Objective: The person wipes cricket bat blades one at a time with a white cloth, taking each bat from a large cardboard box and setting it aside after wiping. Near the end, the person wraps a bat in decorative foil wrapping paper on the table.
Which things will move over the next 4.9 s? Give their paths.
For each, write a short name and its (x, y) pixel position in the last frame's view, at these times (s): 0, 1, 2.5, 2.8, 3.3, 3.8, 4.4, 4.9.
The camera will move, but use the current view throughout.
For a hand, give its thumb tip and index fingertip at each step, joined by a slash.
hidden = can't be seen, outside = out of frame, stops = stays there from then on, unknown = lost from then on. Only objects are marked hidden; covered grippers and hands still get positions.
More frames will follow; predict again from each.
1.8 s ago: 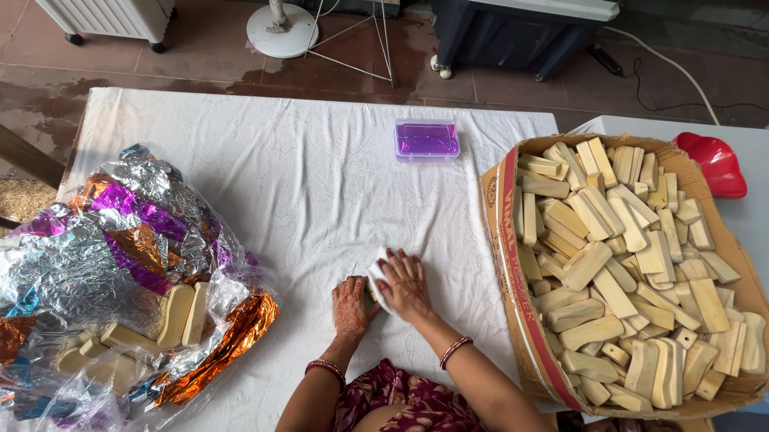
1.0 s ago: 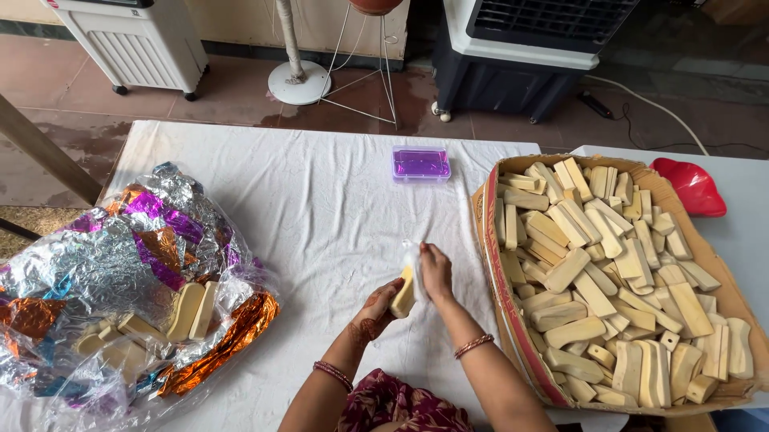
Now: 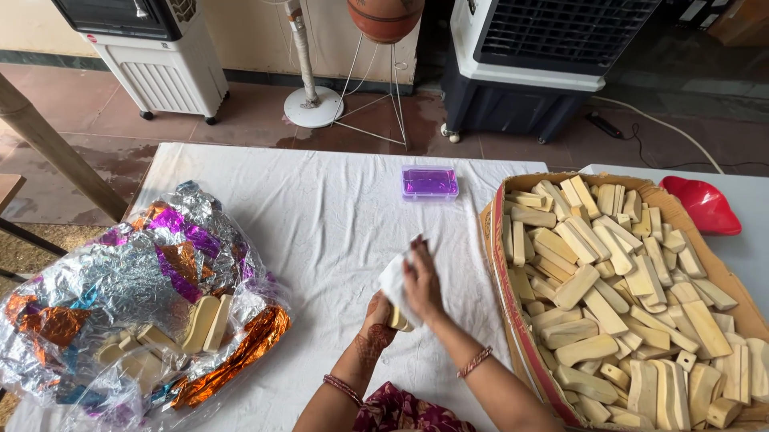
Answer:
white wiping cloth: (395, 282) (392, 288) (381, 297) (367, 301) (383, 289) (417, 259) (382, 290) (384, 294)
pair of small wooden bat blades: (400, 314) (379, 269) (381, 261) (388, 265) (375, 265) (401, 288) (414, 264) (395, 263)
left hand: (406, 287)/(413, 283) (382, 269)/(367, 250) (370, 266)/(382, 262) (362, 277)/(377, 263) (375, 272)/(371, 258) (398, 282)/(411, 275) (397, 291)/(400, 278) (376, 264)/(390, 264)
right hand: (404, 258)/(407, 245) (387, 281)/(386, 268) (380, 286)/(377, 270) (363, 314)/(364, 276) (401, 282)/(397, 267) (420, 261)/(421, 239) (380, 299)/(376, 274) (384, 301)/(378, 278)

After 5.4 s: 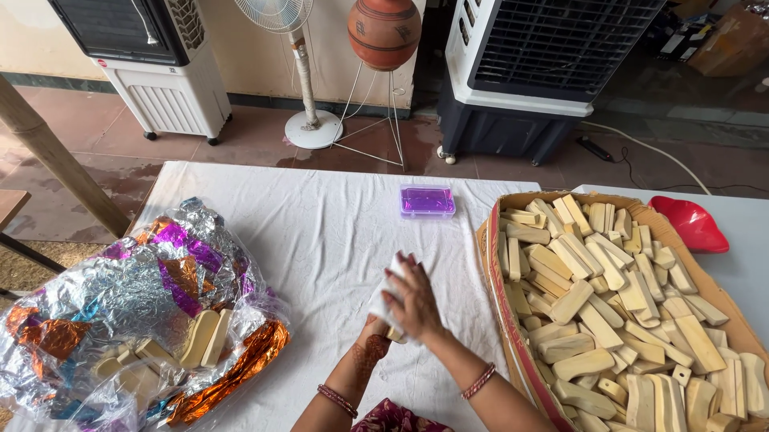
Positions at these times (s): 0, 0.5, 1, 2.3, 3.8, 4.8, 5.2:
white wiping cloth: (387, 295) (401, 309) (391, 285) (381, 306) (403, 287) (385, 293) (398, 282)
pair of small wooden bat blades: (394, 326) (369, 285) (390, 318) (394, 336) (384, 320) (383, 332) (383, 322)
left hand: (386, 294)/(403, 291) (359, 281)/(350, 276) (382, 297)/(397, 297) (388, 302)/(404, 300) (383, 338)/(353, 298) (385, 338)/(359, 312) (388, 341)/(354, 300)
right hand: (383, 292)/(388, 272) (395, 300)/(396, 291) (400, 289)/(390, 267) (380, 289)/(383, 291) (399, 296)/(398, 293) (394, 308)/(388, 299) (393, 301)/(396, 287)

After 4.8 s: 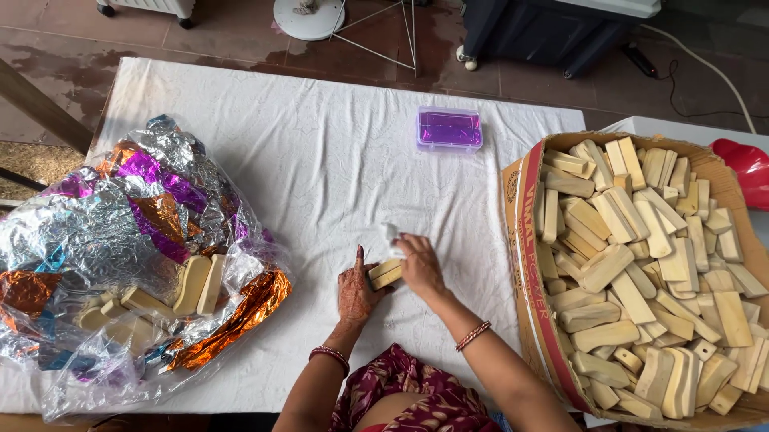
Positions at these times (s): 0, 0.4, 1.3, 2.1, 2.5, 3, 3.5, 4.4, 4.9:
white wiping cloth: (393, 240) (407, 229) (415, 221) (419, 285) (400, 232) (376, 263) (413, 240) (404, 258) (407, 270)
pair of small wooden bat blades: (387, 274) (389, 273) (412, 265) (390, 270) (394, 274) (397, 243) (399, 282) (393, 271) (419, 247)
left hand: (388, 280)/(362, 253) (393, 292)/(359, 247) (398, 265)/(406, 254) (401, 270)/(369, 234) (387, 260)/(394, 250) (379, 254)/(396, 253) (395, 254)/(407, 253) (392, 253)/(402, 243) (394, 252)/(412, 252)
right hand: (402, 257)/(396, 246) (401, 249)/(405, 234) (430, 209)/(425, 226) (399, 263)/(393, 268) (399, 248)/(397, 236) (389, 285)/(382, 260) (396, 261)/(408, 242) (409, 287)/(405, 253) (396, 294)/(406, 263)

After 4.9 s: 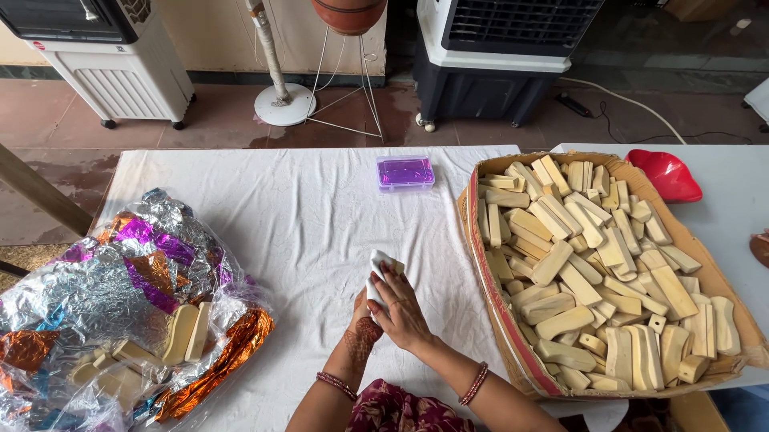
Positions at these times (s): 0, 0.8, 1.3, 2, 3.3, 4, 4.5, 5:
white wiping cloth: (377, 278) (392, 266) (384, 295) (390, 251) (363, 260) (372, 267) (372, 271) (378, 275)
pair of small wooden bat blades: (394, 269) (383, 286) (364, 271) (384, 287) (372, 296) (402, 251) (398, 249) (408, 256)
left hand: (372, 276)/(389, 275) (374, 278)/(384, 267) (360, 267)/(351, 255) (374, 273)/(389, 274) (353, 270)/(367, 266) (363, 268)/(386, 269) (370, 272)/(383, 268) (373, 280)/(385, 277)
right hand: (370, 301)/(376, 272) (401, 274)/(398, 256) (376, 286)/(381, 272) (382, 267)/(386, 243) (374, 278)/(367, 259) (386, 284)/(386, 271) (365, 291)/(365, 264) (372, 307)/(373, 273)

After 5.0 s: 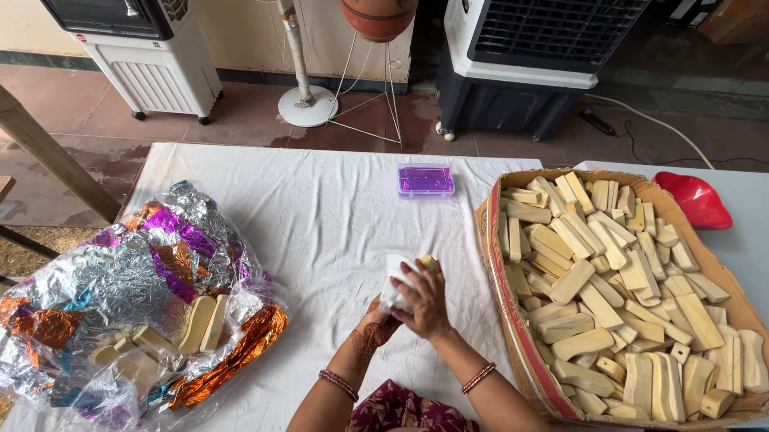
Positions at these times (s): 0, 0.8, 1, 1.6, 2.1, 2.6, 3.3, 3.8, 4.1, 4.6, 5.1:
white wiping cloth: (395, 282) (408, 266) (395, 276) (418, 265) (420, 264) (398, 264) (393, 271) (418, 278) (391, 269) (412, 259) (429, 252)
pair of small wooden bat blades: (424, 264) (390, 295) (398, 315) (403, 298) (403, 295) (405, 305) (406, 255) (394, 284) (403, 316) (405, 300) (411, 288)
left hand: (388, 286)/(400, 284) (387, 277)/(401, 279) (387, 286)/(400, 282) (392, 285)/(404, 280) (393, 283)/(404, 276) (394, 282)/(396, 271) (391, 282)/(402, 273) (383, 275)/(383, 268) (375, 283)/(394, 272) (396, 282)/(407, 278) (390, 288)/(397, 268)
right hand: (388, 313)/(390, 279) (408, 266)/(406, 255) (383, 294)/(389, 273) (415, 255)/(416, 255) (424, 257)/(420, 246) (402, 264)/(401, 257) (397, 289)/(401, 263) (407, 273)/(402, 272) (390, 273)/(395, 246) (409, 255)/(409, 256) (417, 262)/(423, 248)

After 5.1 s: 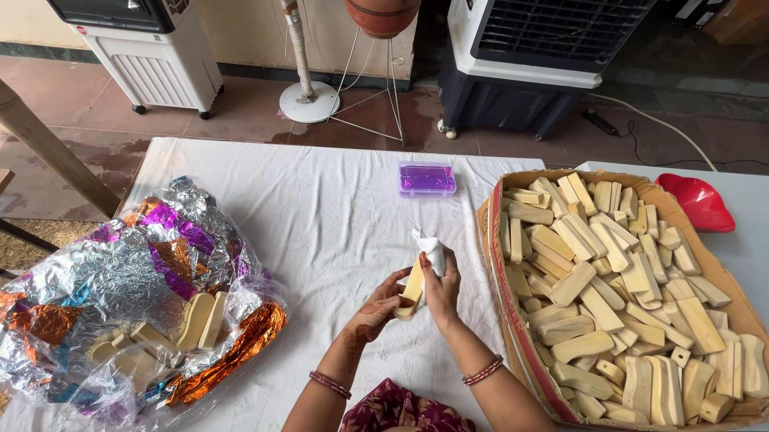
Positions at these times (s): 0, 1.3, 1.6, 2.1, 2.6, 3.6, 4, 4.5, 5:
white wiping cloth: (430, 252) (421, 264) (381, 275) (409, 255) (423, 262) (413, 259) (397, 261) (418, 256) (401, 268)
pair of small wooden bat blades: (412, 288) (400, 284) (383, 304) (406, 305) (403, 293) (403, 293) (397, 308) (403, 301) (399, 298)
left hand: (391, 288)/(398, 268) (393, 282)/(394, 273) (363, 277)/(374, 268) (391, 287)/(402, 284) (383, 286)/(384, 272) (393, 285)/(400, 279) (384, 282)/(392, 276) (392, 288)/(403, 280) (400, 288)/(396, 273)
right hand: (418, 263)/(425, 248) (414, 264)/(413, 265) (383, 297)/(379, 271) (398, 269)/(396, 263) (420, 269)/(420, 263) (417, 254)/(415, 252) (392, 274)/(394, 255) (417, 259)/(413, 248) (415, 269)/(405, 267)

